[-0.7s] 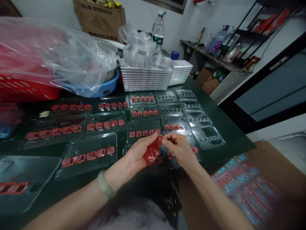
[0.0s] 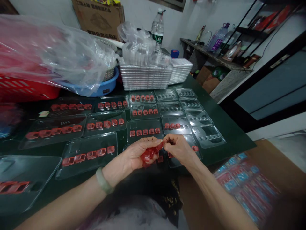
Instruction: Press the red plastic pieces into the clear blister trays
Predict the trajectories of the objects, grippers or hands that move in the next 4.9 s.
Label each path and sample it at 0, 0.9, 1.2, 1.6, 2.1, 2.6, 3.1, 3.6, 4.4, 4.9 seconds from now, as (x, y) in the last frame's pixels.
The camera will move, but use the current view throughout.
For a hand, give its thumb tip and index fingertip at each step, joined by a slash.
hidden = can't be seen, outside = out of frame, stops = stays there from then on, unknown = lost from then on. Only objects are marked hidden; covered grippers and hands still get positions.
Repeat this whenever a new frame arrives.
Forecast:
bunch of red plastic pieces: (150, 155) (158, 156) (157, 154) (154, 153) (154, 153) (155, 155) (152, 154) (151, 158) (152, 158) (155, 160)
red plastic piece: (160, 145) (166, 145) (186, 125) (182, 126) stops
red plastic piece: hidden hidden hidden hidden hidden hidden (163, 140) (163, 146) (166, 147) (168, 148)
left hand: (160, 141)/(157, 144) (166, 139)/(166, 145) (163, 138)/(167, 143) (160, 138)/(165, 143) (153, 129)/(165, 141) (159, 133)/(164, 144) (162, 137)/(162, 143) (164, 145)/(163, 150) (165, 146)/(164, 149) (170, 146)/(168, 154)
right hand: (164, 144)/(164, 146) (170, 147)/(168, 145) (186, 126)/(186, 126) (182, 125)/(182, 126) (168, 136)/(167, 136) (164, 145)/(166, 144) (165, 143)/(163, 142) (164, 148)/(164, 151) (170, 151)/(169, 143) (171, 149)/(167, 144)

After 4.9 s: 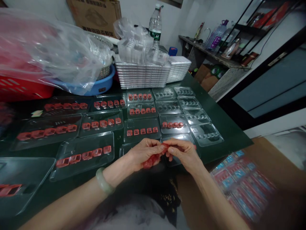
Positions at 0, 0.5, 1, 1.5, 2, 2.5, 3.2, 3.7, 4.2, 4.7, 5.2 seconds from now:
bunch of red plastic pieces: (152, 160) (151, 157) (151, 155) (148, 155) (151, 158) (147, 150) (141, 156) (134, 152) (134, 152) (134, 150) (128, 150)
red plastic piece: (165, 148) (192, 122) (186, 123) (186, 123) (185, 124) (179, 125) stops
red plastic piece: hidden hidden hidden hidden hidden hidden hidden (141, 133) (142, 135) (142, 136) (161, 106)
left hand: (167, 146)/(165, 154) (165, 140)/(164, 150) (161, 139)/(162, 148) (160, 141)/(161, 149) (162, 144)/(163, 150) (152, 140)/(158, 136) (143, 129)/(152, 138) (142, 135)/(142, 139) (142, 134)/(142, 136) (141, 134)/(142, 137) (133, 131)/(139, 137)
right hand: (168, 149)/(164, 143) (188, 124)/(188, 122) (184, 124)/(185, 125) (186, 125)/(183, 121) (184, 125)/(183, 126) (183, 125)/(182, 116) (150, 147)/(148, 147) (148, 136)/(147, 130) (147, 139)/(144, 131) (147, 140)/(146, 137) (161, 106)/(160, 106)

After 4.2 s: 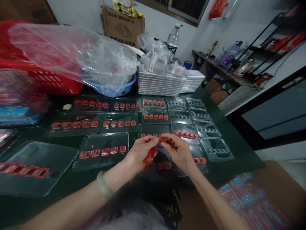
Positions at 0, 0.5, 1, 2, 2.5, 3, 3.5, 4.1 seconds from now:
bunch of red plastic pieces: (151, 155) (151, 153) (144, 151) (143, 146) (146, 145) stops
red plastic piece: (162, 139) (160, 141) (174, 114) (171, 116) stops
left hand: (160, 138)/(159, 141) (159, 138)/(158, 141) (151, 134)/(155, 140) (149, 131)/(155, 134) (148, 127)/(154, 133) (149, 127)/(156, 136) (156, 133)/(157, 134) (153, 132)/(154, 134)
right hand: (163, 144)/(161, 136) (162, 145)/(161, 142) (174, 114)/(173, 114) (171, 116)/(172, 117) (155, 140)/(150, 136) (158, 141)/(154, 141) (159, 134)/(157, 133) (163, 137)/(163, 134)

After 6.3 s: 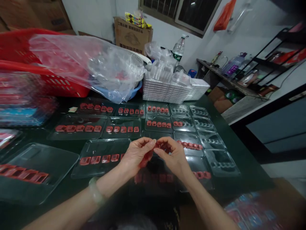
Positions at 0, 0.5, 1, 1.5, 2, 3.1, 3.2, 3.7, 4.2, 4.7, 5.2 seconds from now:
bunch of red plastic pieces: (146, 158) (149, 158) (151, 160) (147, 154) (146, 152) (152, 154) (152, 155) (152, 149) (153, 143) (158, 138) (161, 135)
red plastic piece: (157, 144) (159, 146) (164, 149) (186, 123) stops
red plastic piece: hidden hidden hidden hidden hidden (161, 143) (161, 144) (192, 121) (189, 125) stops
left hand: (154, 142)/(154, 144) (158, 142)/(156, 147) (161, 143)/(163, 149) (156, 139)/(158, 145) (155, 137)/(157, 142) (160, 142)/(160, 144) (161, 142)/(160, 143) (159, 138)/(161, 142) (161, 132)/(162, 135) (162, 127)/(165, 130) (162, 124)/(163, 125)
right hand: (155, 150)/(156, 145) (161, 150)/(159, 147) (170, 151)/(167, 146) (185, 122)/(185, 122) (184, 124)/(185, 122) (166, 143)/(163, 139) (164, 146)/(161, 141) (191, 122)/(190, 121) (189, 124)/(188, 125) (190, 126)/(189, 120) (166, 144)/(167, 142)

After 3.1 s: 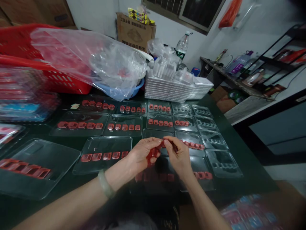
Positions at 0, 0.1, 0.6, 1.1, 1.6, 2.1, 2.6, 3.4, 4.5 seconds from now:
bunch of red plastic pieces: (153, 153) (153, 154) (153, 148) (155, 142) (160, 137) (163, 134) (161, 135) (155, 142) (161, 143)
red plastic piece: (163, 142) (163, 143) (195, 120) (191, 124) stops
red plastic piece: hidden hidden hidden hidden hidden (172, 141) (185, 134) (198, 124) (197, 127)
left hand: (162, 141)/(162, 143) (162, 141)/(162, 143) (161, 137)/(163, 141) (162, 131)/(164, 134) (164, 126)/(167, 129) (164, 122)/(165, 124) (162, 126)/(163, 127) (161, 133)/(161, 133) (166, 139)/(168, 135)
right hand: (168, 142)/(164, 138) (166, 145)/(163, 140) (193, 121)/(192, 121) (191, 124)/(190, 124) (192, 126)/(191, 120) (168, 144)/(169, 141) (187, 135)/(184, 133) (197, 124)/(195, 125) (197, 127)/(197, 118)

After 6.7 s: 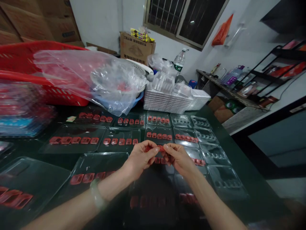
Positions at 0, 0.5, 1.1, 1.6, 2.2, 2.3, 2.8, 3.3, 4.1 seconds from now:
bunch of red plastic pieces: (150, 153) hidden hidden hidden (146, 151) (145, 151) (138, 152) hidden hidden
red plastic piece: (161, 149) (161, 157) (164, 161) (165, 154) (178, 119) (176, 119) (175, 120) hidden hidden
red plastic piece: hidden hidden hidden hidden hidden hidden hidden (159, 139) (158, 158)
left hand: (160, 146)/(158, 149) (165, 157)/(166, 163) (161, 157)/(162, 163) (167, 150)/(164, 159) (151, 151)/(152, 144) (150, 150)/(151, 143) (146, 151)/(147, 147) (159, 139)/(159, 142) (156, 159)/(160, 165)
right hand: (166, 146)/(164, 152) (164, 158)/(161, 162) (167, 164)/(164, 167) (168, 156)/(165, 152) (177, 118)/(175, 118) (176, 119)/(174, 119) (175, 119)/(174, 119) (163, 139)/(158, 137) (161, 160)/(157, 166)

